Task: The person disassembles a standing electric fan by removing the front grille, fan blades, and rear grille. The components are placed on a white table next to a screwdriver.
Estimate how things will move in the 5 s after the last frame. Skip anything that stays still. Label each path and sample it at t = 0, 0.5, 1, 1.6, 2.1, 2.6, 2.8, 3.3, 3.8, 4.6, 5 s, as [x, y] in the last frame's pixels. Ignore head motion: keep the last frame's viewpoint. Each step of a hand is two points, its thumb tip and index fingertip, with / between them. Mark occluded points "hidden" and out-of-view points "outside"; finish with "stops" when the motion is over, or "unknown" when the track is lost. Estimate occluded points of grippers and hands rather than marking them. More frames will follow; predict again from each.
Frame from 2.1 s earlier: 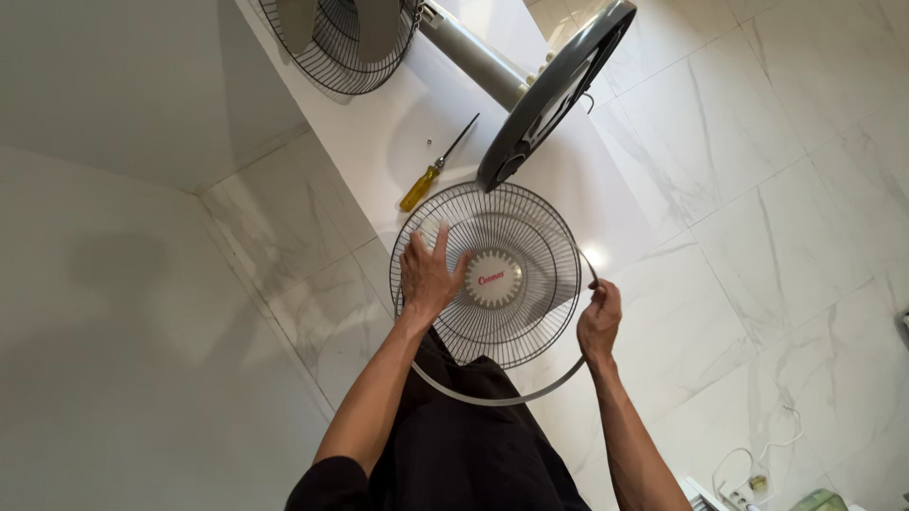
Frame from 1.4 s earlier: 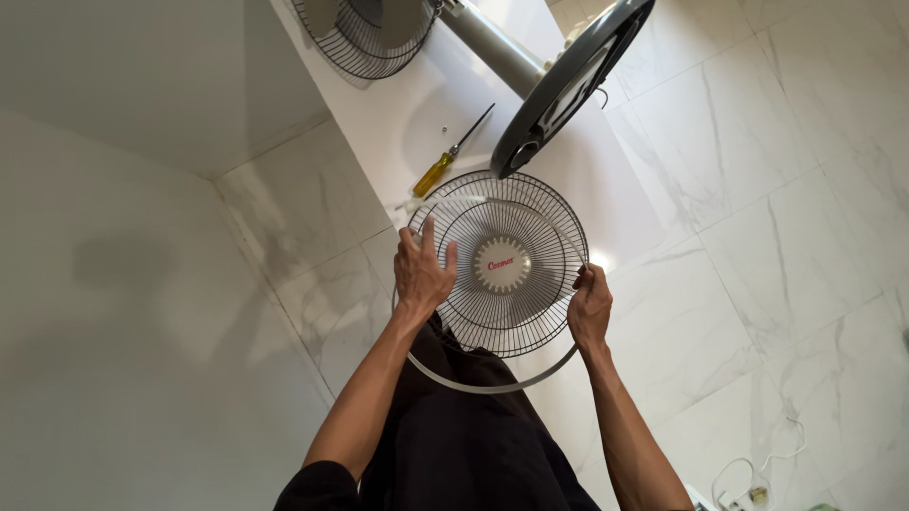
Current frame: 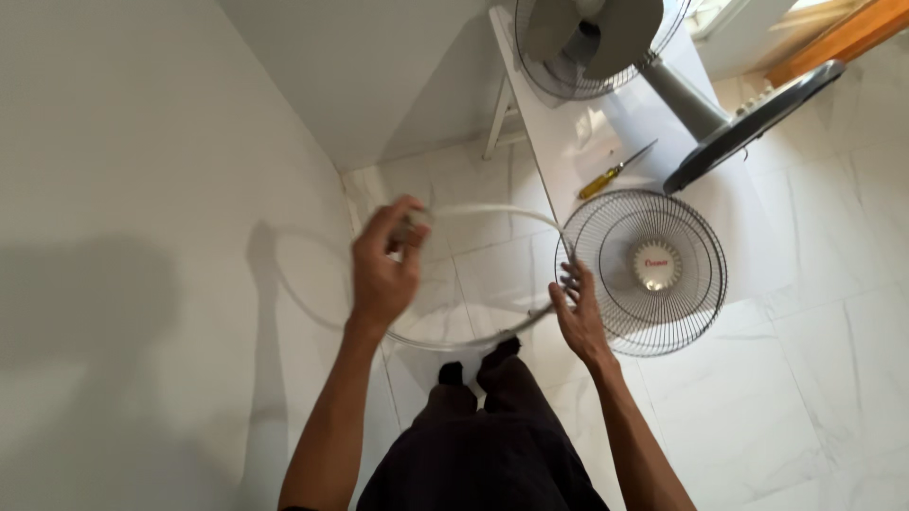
grey plastic grille rim ring: [473, 277] [485, 213] [505, 145] [471, 68] [471, 79] [539, 44] [557, 40] [537, 37] [547, 47] [538, 68] [542, 58]
grey electric fan with blades and rear grille: [658, 71] [658, 71] [658, 71] [658, 71] [658, 71] [658, 71] [658, 71] [658, 71] [628, 87] [620, 107] [620, 102]
left hand: [426, 227]/[423, 207] [388, 103]/[393, 100] [444, 45]/[424, 13] outside [520, 12]/[519, 8] outside outside/[478, 3] outside/[482, 10] [494, 1]/[488, 26] [508, 2]/[496, 14] outside/[499, 4]
right hand: [553, 286]/[573, 258] [559, 223]/[582, 214] [617, 155]/[604, 177] [533, 74]/[528, 81] [517, 74]/[533, 74] [532, 125]/[549, 132] [486, 126]/[492, 133] [589, 85]/[614, 90] outside/[692, 8] [665, 10]/[659, 26] [672, 2]/[662, 20]

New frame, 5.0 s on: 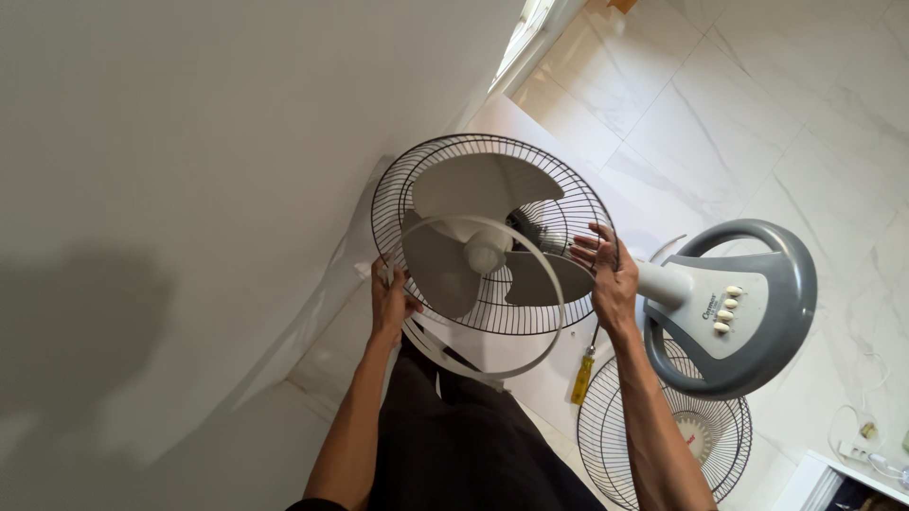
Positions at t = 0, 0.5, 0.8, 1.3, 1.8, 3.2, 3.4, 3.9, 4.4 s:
grey plastic grille rim ring: [477, 298] [499, 260] [509, 246] [527, 236] [531, 238] [570, 292] [569, 303] [547, 320] [537, 304]
grey electric fan with blades and rear grille: [568, 258] [594, 228] [602, 210] [606, 181] [597, 180] [602, 224] [608, 232] [583, 198] [580, 220]
left hand: [397, 263]/[388, 255] [395, 221]/[389, 203] [387, 202]/[381, 175] [395, 172]/[367, 103] [406, 182]/[399, 85] [449, 251]/[489, 171] [460, 251]/[485, 182] [435, 267]/[421, 238] [454, 265]/[446, 244]
right hand: [607, 243]/[590, 227] [679, 218]/[653, 197] [721, 218]/[687, 190] [731, 228]/[702, 192] [677, 232]/[651, 200] [605, 258]/[578, 242] [595, 263]/[567, 247] [570, 264]/[560, 258] [585, 286]/[578, 263]

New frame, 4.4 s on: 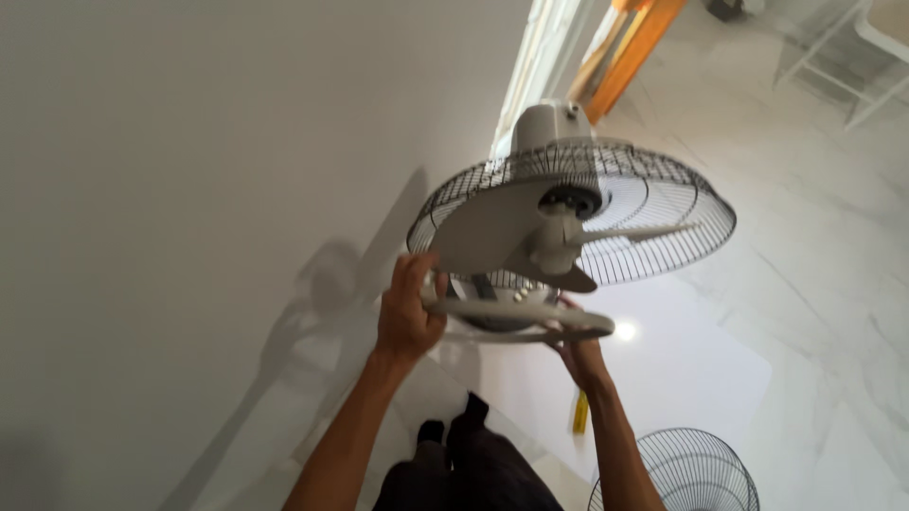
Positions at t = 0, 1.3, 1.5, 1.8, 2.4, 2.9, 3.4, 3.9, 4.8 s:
grey plastic grille rim ring: [518, 321] [488, 404] [488, 405] [494, 416] [509, 417] [620, 449] [669, 409] [702, 415] [699, 406]
left hand: [443, 275]/[435, 255] [423, 366]/[417, 360] [427, 368]/[424, 365] [436, 372]/[426, 370] [446, 383]/[437, 389] [531, 413]/[525, 422] [557, 424]/[554, 422] [601, 425]/[573, 397] [613, 438]/[590, 426]
right hand: [563, 312]/[557, 297] [572, 403]/[543, 403] [579, 411]/[548, 410] [595, 426]/[558, 420] [605, 419]/[578, 421] [685, 439]/[662, 441] [731, 421]/[712, 417] [757, 448]/[742, 444] [742, 431]/[745, 417]

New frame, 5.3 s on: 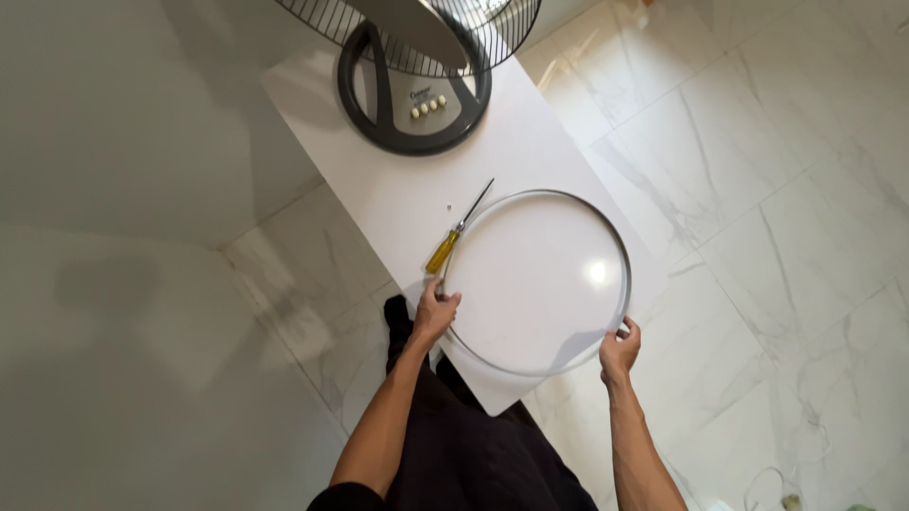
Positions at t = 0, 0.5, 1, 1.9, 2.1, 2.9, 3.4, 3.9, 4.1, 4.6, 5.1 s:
grey plastic grille rim ring: [535, 281] [533, 270] [531, 263] stops
left hand: [458, 297]/[440, 282] [447, 306]/[427, 279] [447, 302]/[430, 285] [453, 307]/[430, 285] [454, 310]/[432, 287] [430, 333]/[408, 304] [390, 366]/[377, 331] [382, 383]/[367, 344] [381, 405]/[359, 371] outside outside
right hand: [608, 327]/[622, 315] [604, 317]/[618, 307] [599, 315]/[619, 305] [595, 322]/[623, 312] [593, 325]/[622, 315] [531, 352]/[562, 327] [503, 415]/[537, 398] [478, 426]/[503, 405] [474, 426]/[491, 400] [501, 506]/[493, 476] [499, 481]/[487, 450]

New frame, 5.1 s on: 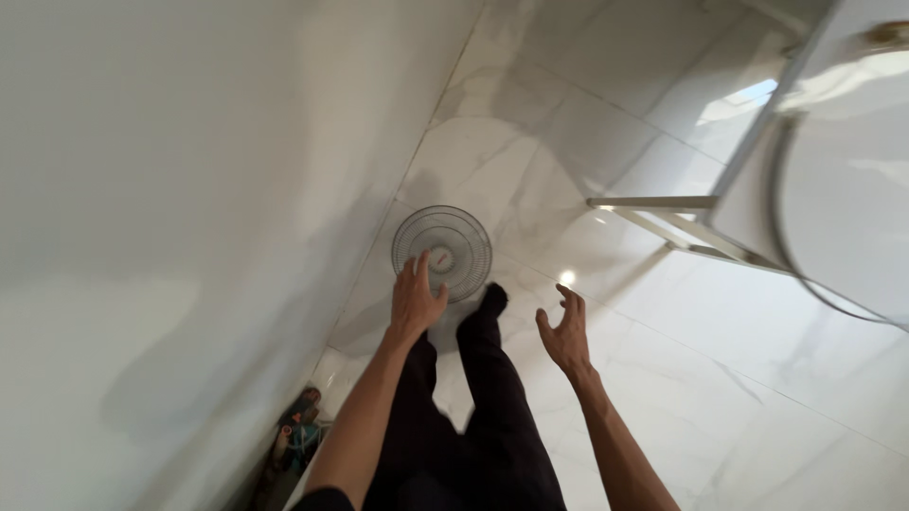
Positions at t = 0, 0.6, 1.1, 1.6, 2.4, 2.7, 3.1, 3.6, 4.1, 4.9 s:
front wire grille with red logo: [442, 254] [442, 254] [480, 266] [484, 264] [567, 321] [636, 355] [738, 354] [815, 306] [842, 289] [853, 289]
left hand: [446, 285]/[424, 249] [450, 271]/[424, 248] [455, 266]/[424, 244] [454, 263]/[430, 242] [514, 311]/[493, 266] [588, 326]/[572, 265] [717, 304]/[707, 230] [815, 249]/[808, 188] [830, 238]/[812, 184] [803, 241]/[800, 185]
right hand: [537, 314]/[560, 286] [504, 265]/[537, 249] [505, 274]/[542, 256] [508, 276]/[547, 256] [603, 368]/[675, 363] [686, 405]/[760, 410] [790, 397]/[850, 415] [862, 346]/[903, 368] [890, 320]/outside [875, 315]/outside

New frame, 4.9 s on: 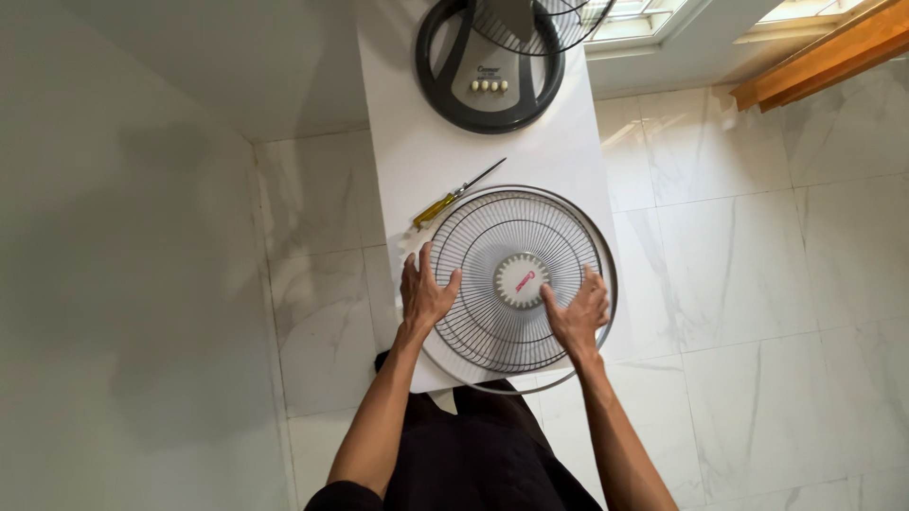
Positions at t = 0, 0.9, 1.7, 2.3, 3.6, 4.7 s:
front wire grille with red logo: [517, 281] [500, 272] stops
yellow-handled screwdriver: [456, 193] [456, 193] [432, 182] [426, 175] [400, 169] [413, 154]
left hand: [459, 274]/[427, 242] [304, 304]/[282, 261] [347, 190]/[346, 148] [408, 175]/[426, 167] [448, 163]/[451, 160] [382, 92]/[394, 67]
right hand: [539, 290]/[589, 267] [364, 304]/[399, 263] [396, 210]/[425, 189] [386, 199]/[411, 189] [379, 181]/[405, 170] [418, 145]/[453, 149]

